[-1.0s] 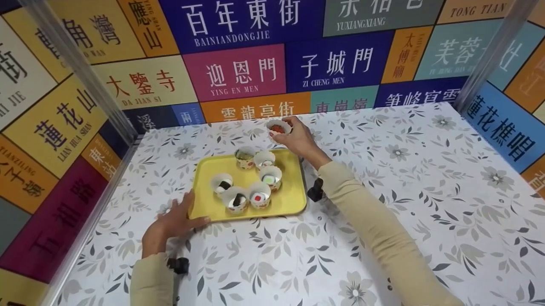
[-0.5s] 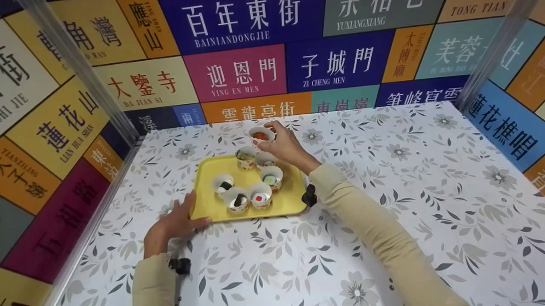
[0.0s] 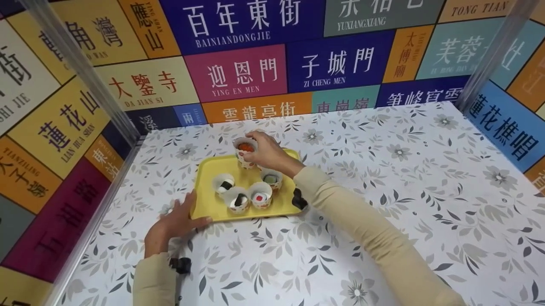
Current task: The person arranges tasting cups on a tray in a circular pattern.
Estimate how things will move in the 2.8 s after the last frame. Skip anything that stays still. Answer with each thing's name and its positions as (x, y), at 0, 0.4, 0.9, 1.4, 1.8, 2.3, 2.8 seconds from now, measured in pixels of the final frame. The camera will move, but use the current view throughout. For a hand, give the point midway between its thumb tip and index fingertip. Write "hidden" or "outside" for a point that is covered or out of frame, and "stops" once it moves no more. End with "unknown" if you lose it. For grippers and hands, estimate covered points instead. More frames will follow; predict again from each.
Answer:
small paper cup with orange-red food: (245, 149) (237, 154) (229, 159) (228, 160) (227, 162) (228, 163) (233, 169)
right hand: (250, 141) (240, 151) (233, 157) (233, 158) (233, 160) (235, 160) (244, 149)

